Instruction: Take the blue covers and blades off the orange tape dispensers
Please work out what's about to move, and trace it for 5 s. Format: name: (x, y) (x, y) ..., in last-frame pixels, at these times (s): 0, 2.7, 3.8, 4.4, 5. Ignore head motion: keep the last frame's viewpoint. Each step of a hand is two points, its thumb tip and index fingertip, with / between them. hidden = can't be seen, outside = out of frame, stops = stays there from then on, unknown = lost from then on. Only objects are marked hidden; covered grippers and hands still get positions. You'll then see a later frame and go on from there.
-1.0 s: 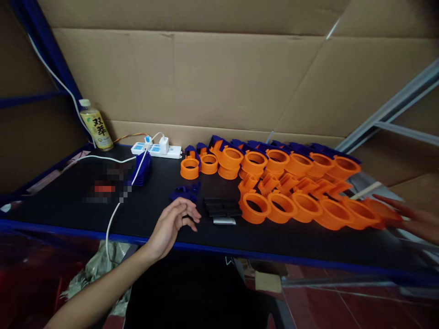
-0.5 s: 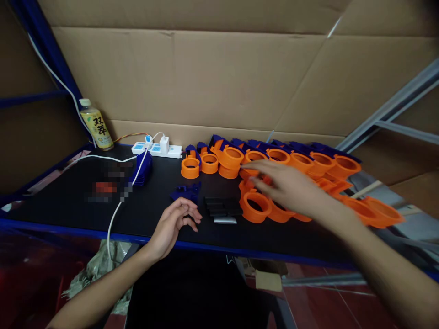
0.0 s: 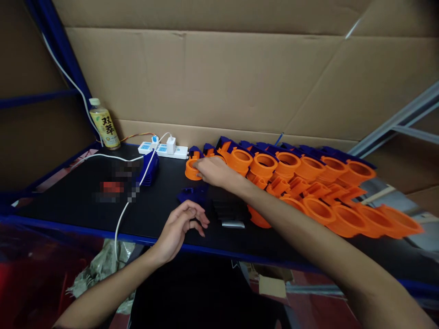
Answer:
orange tape dispenser: (193, 168) (190, 242) (180, 244) (179, 253) (182, 252)
flat blue cover: (194, 151) (166, 175) stops
small blue blade guard: hidden (176, 197) (189, 195) stops
serrated metal blade: hidden (165, 195) (166, 194) (195, 199) (227, 223)
black plastic strip: hidden hidden (175, 195) (182, 205) (184, 205)
left hand: (196, 209)/(203, 212) (169, 194)/(180, 203) (171, 192)/(178, 200) (188, 204)/(191, 204) (189, 202)/(191, 202)
right hand: (200, 171)/(199, 170) (183, 207)/(181, 192) (196, 197)/(191, 196) (204, 200)/(203, 201) (241, 223)/(236, 226)

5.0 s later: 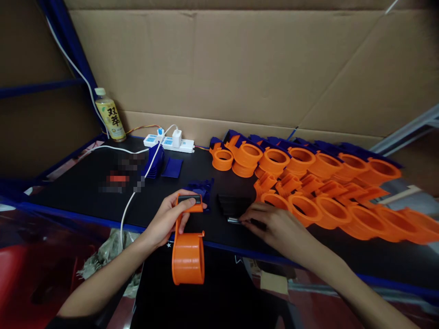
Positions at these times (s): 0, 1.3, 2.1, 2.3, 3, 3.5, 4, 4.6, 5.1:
orange tape dispenser: (188, 247) (197, 239) (198, 157) (201, 159) stops
orange tape dispenser: (246, 154) (246, 154) (246, 154) (246, 154) (239, 146) (192, 232) (197, 260) (185, 255) (183, 247)
flat blue cover: (233, 137) (233, 137) (233, 137) (233, 137) (227, 133) (198, 202) (194, 206) (186, 168) (172, 166)
small blue blade guard: hidden hidden hidden hidden hidden (175, 187) (188, 202) (168, 206) (175, 198)
black plastic strip: (190, 199) (224, 186) (223, 188) (223, 188) (223, 188) hidden hidden hidden hidden
left hand: (195, 196)/(197, 196) (188, 190)/(193, 192) (175, 187)/(179, 183) (178, 188)/(182, 184) (180, 188)/(186, 186) (174, 191)/(188, 183) (189, 205)/(194, 201) (172, 203)/(187, 195) (177, 196)/(191, 195)
right hand: (249, 220)/(243, 223) (221, 183)/(213, 180) (191, 157)/(204, 155) (206, 149)/(214, 149) (243, 152)/(239, 145) (195, 266)/(194, 245) (209, 221)/(201, 210) (188, 156)/(189, 146) (178, 157)/(177, 159)

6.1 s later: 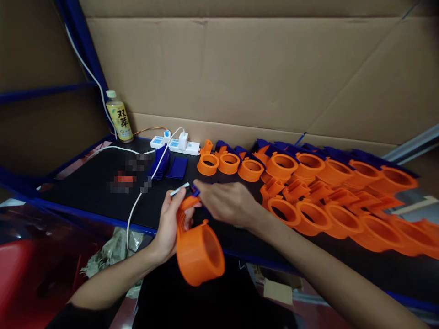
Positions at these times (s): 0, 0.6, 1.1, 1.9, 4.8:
orange tape dispenser: (198, 245) (194, 253) (197, 258) (202, 262) (368, 213)
small blue blade guard: (195, 190) (206, 187) (204, 193) stops
serrated metal blade: (180, 189) (192, 196) (196, 202) (241, 226) (249, 228)
black plastic strip: hidden (194, 202) (197, 207) (202, 209) (233, 197)
left hand: (182, 188)/(182, 200) (198, 200)/(198, 203) (205, 208)/(204, 206) (210, 208)/(207, 205) (207, 206)/(213, 210)
right hand: (211, 187)/(205, 177) (211, 184)/(207, 179) (205, 202)/(200, 201) (250, 225)/(239, 224) (355, 196)/(379, 182)

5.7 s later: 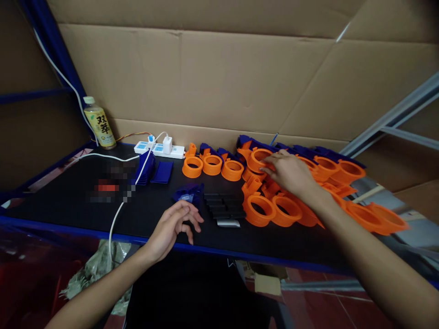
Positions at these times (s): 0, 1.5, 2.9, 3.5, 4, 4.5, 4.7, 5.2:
orange tape dispenser: (259, 159) (198, 267) (174, 233) (186, 238) (181, 237) (181, 246) (180, 253) (181, 253)
flat blue cover: (247, 142) (191, 213) hidden (163, 170) stops
small blue blade guard: hidden (184, 208) (160, 194) (171, 197) (189, 177) (185, 190) stops
serrated metal blade: hidden hidden hidden (161, 194) (160, 192) (173, 195) (177, 201) (222, 222)
left hand: (190, 207)/(196, 212) (186, 212)/(192, 207) (153, 189)/(172, 188) (167, 192)/(173, 207) (163, 190)/(174, 200) (180, 200)/(182, 201) (186, 205)/(187, 203) (186, 205)/(187, 203)
right hand: (265, 166)/(264, 162) (203, 222)/(200, 223) unknown

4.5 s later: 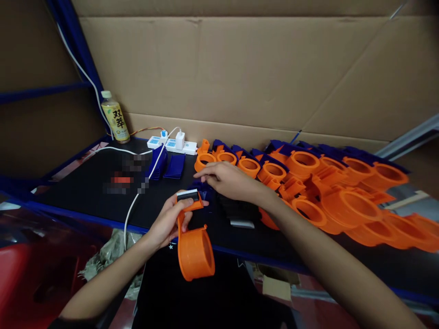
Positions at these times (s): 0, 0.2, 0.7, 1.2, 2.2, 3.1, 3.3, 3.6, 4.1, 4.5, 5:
orange tape dispenser: (195, 244) (194, 251) (195, 251) (197, 257) (198, 249) (438, 214) (408, 212) (404, 213) (397, 216) stops
orange tape dispenser: (226, 157) (226, 157) (226, 157) (226, 157) (226, 157) (226, 157) (226, 157) (226, 157) (226, 157) (225, 161) (231, 148)
flat blue cover: (218, 144) (218, 144) (218, 144) (218, 144) (218, 144) (218, 144) (218, 144) (218, 144) (218, 144) (219, 144) (226, 130)
serrated metal blade: (187, 192) (191, 198) (236, 222) (241, 223) (241, 223) hidden hidden hidden hidden hidden hidden
black plastic strip: (188, 197) (193, 203) (194, 202) (202, 208) (224, 185) (226, 190) stops
left hand: (194, 197)/(195, 198) (200, 203)/(200, 201) (199, 202)/(200, 200) (209, 212)/(208, 207) (199, 198)/(201, 200) (196, 199)/(204, 199) (198, 202)/(204, 202) (200, 205)/(206, 202) (201, 204)/(207, 203) (201, 204)/(206, 205) (194, 200)/(203, 199)
right hand: (205, 179)/(194, 179) (198, 194)/(197, 197) (248, 221)/(243, 225) (228, 221)/(217, 210) (228, 181)/(220, 183) (419, 218)/(436, 201) (391, 214)/(405, 200) unknown

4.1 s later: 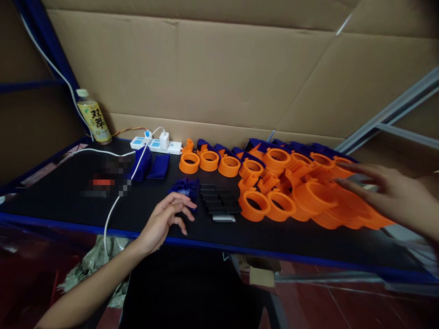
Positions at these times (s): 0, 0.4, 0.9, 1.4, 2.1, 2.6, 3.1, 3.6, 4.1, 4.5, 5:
orange tape dispenser: (209, 160) (207, 159) (211, 146) (179, 232) (180, 234) (167, 229) (169, 225) (178, 233) (176, 237) (177, 243) (177, 247)
flat blue cover: (202, 144) (202, 144) (207, 129) (174, 195) (175, 194) (174, 163) (158, 162) stops
small blue blade guard: hidden hidden (203, 127) (164, 192) (167, 191) (153, 189) (156, 189) (168, 190) (184, 183) (181, 186) (181, 186)
serrated metal blade: hidden hidden hidden hidden hidden hidden hidden (157, 187) (160, 190) (172, 192) (214, 211)
left hand: (184, 202)/(189, 201) (183, 202)/(189, 202) (176, 198)/(186, 197) (167, 195)/(173, 187) (168, 195)/(177, 190) (153, 188)/(164, 180) (147, 184)/(163, 183) (160, 186)/(166, 201) (162, 190)/(169, 195) (176, 196)/(179, 198) (182, 202)/(186, 197)
right hand: (323, 171)/(321, 161) (213, 166)/(212, 161) (215, 157)/(216, 154) (179, 239)/(182, 223) (188, 203)/(185, 204) (177, 150)/(177, 153) (167, 147)/(167, 152) (173, 197)/(168, 183) (192, 179)/(187, 174) (191, 183)/(179, 182) (223, 207)/(219, 211)

